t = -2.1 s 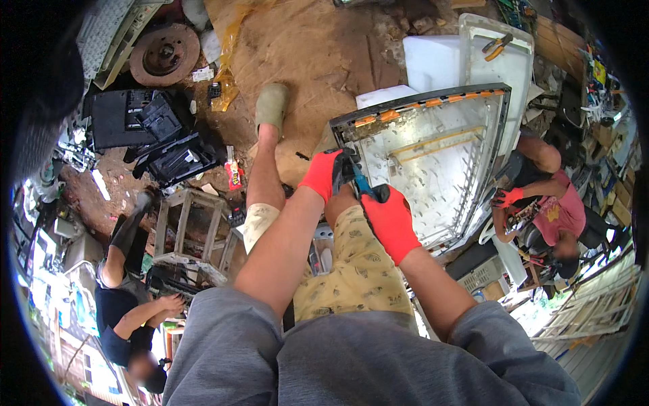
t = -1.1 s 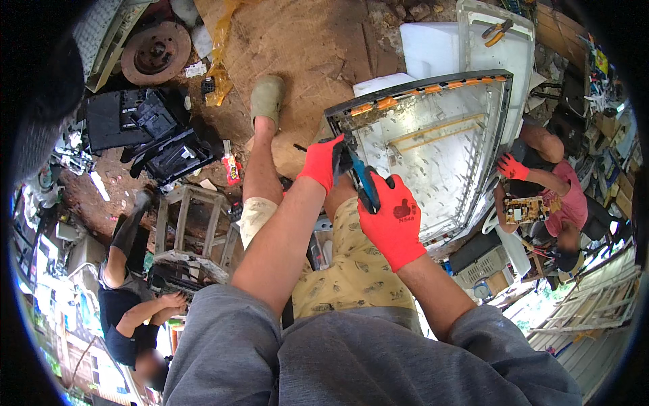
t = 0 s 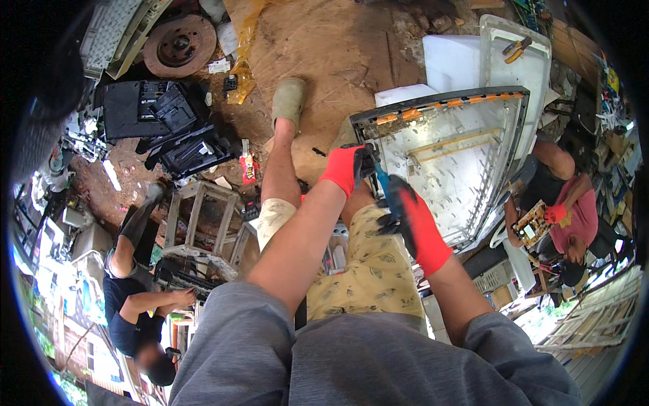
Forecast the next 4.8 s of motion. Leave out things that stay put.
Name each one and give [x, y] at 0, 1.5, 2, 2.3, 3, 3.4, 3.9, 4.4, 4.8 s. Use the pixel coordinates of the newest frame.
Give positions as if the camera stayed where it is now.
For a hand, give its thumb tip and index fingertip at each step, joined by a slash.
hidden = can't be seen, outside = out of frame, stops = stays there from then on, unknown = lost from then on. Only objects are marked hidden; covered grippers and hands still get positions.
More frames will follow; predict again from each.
blue-handled screwdriver: [382, 179] [386, 210] [421, 244] [413, 226] [371, 162] [377, 157] [388, 145] [405, 151] [392, 145]
left hand: [364, 142]/[370, 147] [362, 145]/[369, 149] [419, 187]/[409, 180] [399, 165]/[387, 146] [368, 124]/[366, 111] [369, 121]/[367, 111] [368, 120]/[366, 112] [355, 113]/[346, 117] [334, 115]/[326, 111]
right hand: [393, 194]/[387, 185] [391, 218]/[382, 221] [420, 261]/[410, 255] [413, 249]/[404, 235] [371, 171]/[364, 159] [385, 162]/[370, 153] [388, 143]/[376, 145] [402, 155]/[403, 151] [390, 157]/[381, 153]

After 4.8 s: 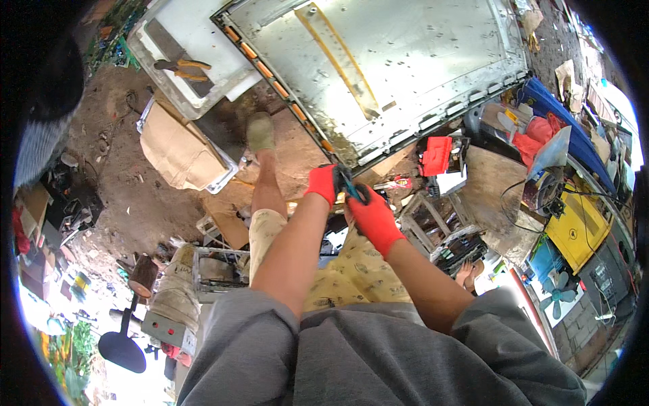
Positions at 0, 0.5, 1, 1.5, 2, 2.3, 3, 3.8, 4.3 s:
blue-handled screwdriver: [349, 187] [351, 188] [344, 187] [345, 187] [343, 188] [341, 190] [339, 194] [335, 196] [337, 189]
left hand: [342, 177]/[340, 180] [343, 162]/[345, 170] [338, 175]/[335, 171] [340, 174]/[335, 172] [334, 172]/[333, 170] [332, 181]/[332, 179] [330, 173]/[329, 173] [328, 169]/[329, 172] [333, 177]/[331, 174]
right hand: [356, 198]/[357, 191] [352, 200]/[360, 190] [343, 202]/[346, 193] [341, 205]/[346, 187] [339, 200]/[342, 198] [340, 198]/[332, 208] [341, 185]/[332, 194] [334, 181]/[326, 189] [339, 179]/[330, 180]

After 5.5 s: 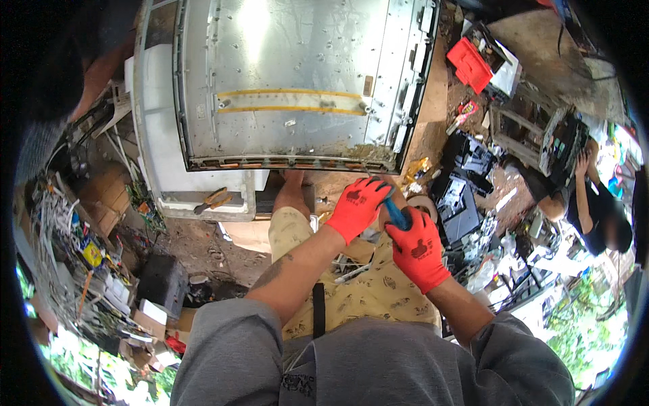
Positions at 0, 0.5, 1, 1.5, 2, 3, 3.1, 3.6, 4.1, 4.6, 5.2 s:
blue-handled screwdriver: [391, 208] [379, 199] [375, 207] [368, 180] [377, 162] [407, 173] [406, 174] [412, 176] [410, 177] [408, 174] [401, 162]
left hand: [378, 204]/[387, 188] [371, 201]/[384, 185] [358, 187]/[378, 178] [342, 176]/[360, 172] [361, 154]/[371, 144] [385, 170]/[391, 156] [385, 171]/[390, 157] [381, 170]/[390, 155] [379, 163]/[387, 155] [377, 162]/[387, 154] [381, 166]/[387, 150]
right hand: [396, 239]/[388, 223] [377, 234]/[389, 215] [396, 227]/[398, 214] [390, 206]/[389, 186] [384, 191]/[390, 166] [394, 182]/[405, 164] [394, 182]/[405, 165] [398, 179]/[414, 166] [396, 179]/[412, 167] [395, 175]/[410, 163] [386, 175]/[396, 161]

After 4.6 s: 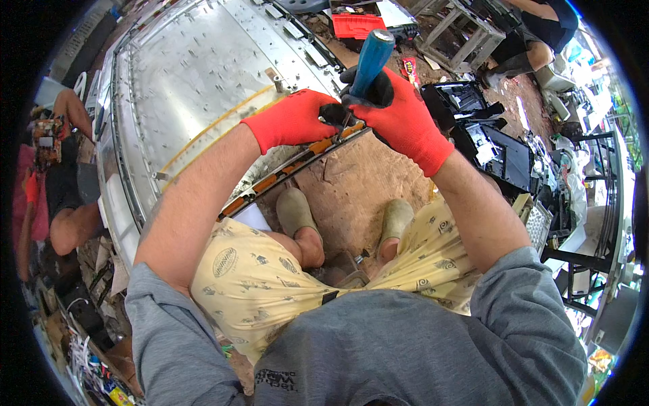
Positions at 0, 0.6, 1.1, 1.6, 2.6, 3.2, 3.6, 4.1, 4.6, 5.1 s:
blue-handled screwdriver: [358, 91] [350, 100] [348, 95] [346, 93] [359, 82] [345, 93] [352, 92] [353, 92] [349, 91] [345, 93]
left hand: [335, 132]/[340, 119] [343, 131]/[336, 115] [345, 131]/[339, 115] [339, 129]/[336, 115] [313, 114]/[326, 106] [318, 131]/[329, 112] [331, 132]/[346, 110] [321, 119]/[337, 106] [313, 123]/[329, 107] [314, 124]/[328, 109]
right hand: [350, 107]/[345, 78] [343, 119]/[337, 97] [346, 112]/[342, 94] [338, 113]/[339, 86] [347, 98]/[350, 77] [342, 105]/[340, 78] [350, 103]/[354, 68] [352, 106]/[350, 78] [343, 106]/[345, 81] [337, 109]/[339, 85]

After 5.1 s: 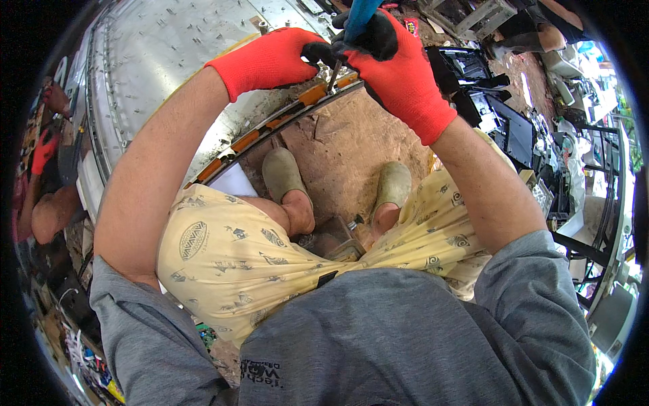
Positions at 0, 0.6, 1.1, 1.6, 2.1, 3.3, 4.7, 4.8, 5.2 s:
blue-handled screwdriver: [352, 35] [351, 35] [368, 18] [397, 4] [384, 14] [368, 46] [330, 89] [326, 90] [332, 105]
left hand: [310, 72]/[327, 56] [310, 70]/[328, 55] [319, 80]/[331, 58] [308, 57]/[318, 49] [285, 45]/[300, 35] [263, 56]/[283, 54] [245, 33]/[262, 28] [246, 31]/[264, 24] [249, 29]/[270, 22]
right hand: [342, 52]/[345, 26] [337, 47]/[342, 17] [360, 34]/[360, 6] [379, 19]/outside [364, 39]/[364, 10] [349, 61]/[348, 39] [314, 124]/[293, 86] [313, 126]/[292, 88] [314, 135]/[288, 116]

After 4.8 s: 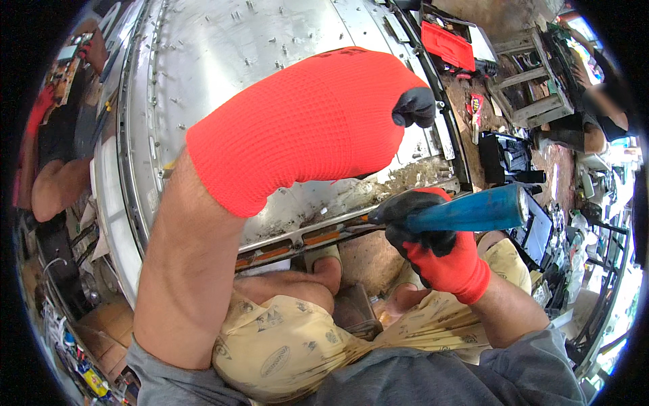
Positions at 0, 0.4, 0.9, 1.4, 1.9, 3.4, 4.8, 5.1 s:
blue-handled screwdriver: [426, 219] [427, 239] [386, 250] [360, 269] [358, 259] hidden [390, 222] [406, 228]
left hand: [380, 123]/[399, 118] [387, 125]/[404, 117] [369, 235]/[427, 202] [348, 300]/[385, 264] [358, 274]/[371, 240] [377, 265]/[386, 235] [393, 260]/[398, 213] [389, 258]/[402, 219]
right hand: [399, 248]/[394, 203] [397, 258]/[381, 233] [371, 266]/[357, 221] [406, 240]/[396, 201] [385, 302]/[384, 267] [417, 302]/[375, 286] [432, 288]/[373, 288] [452, 286]/[419, 253]

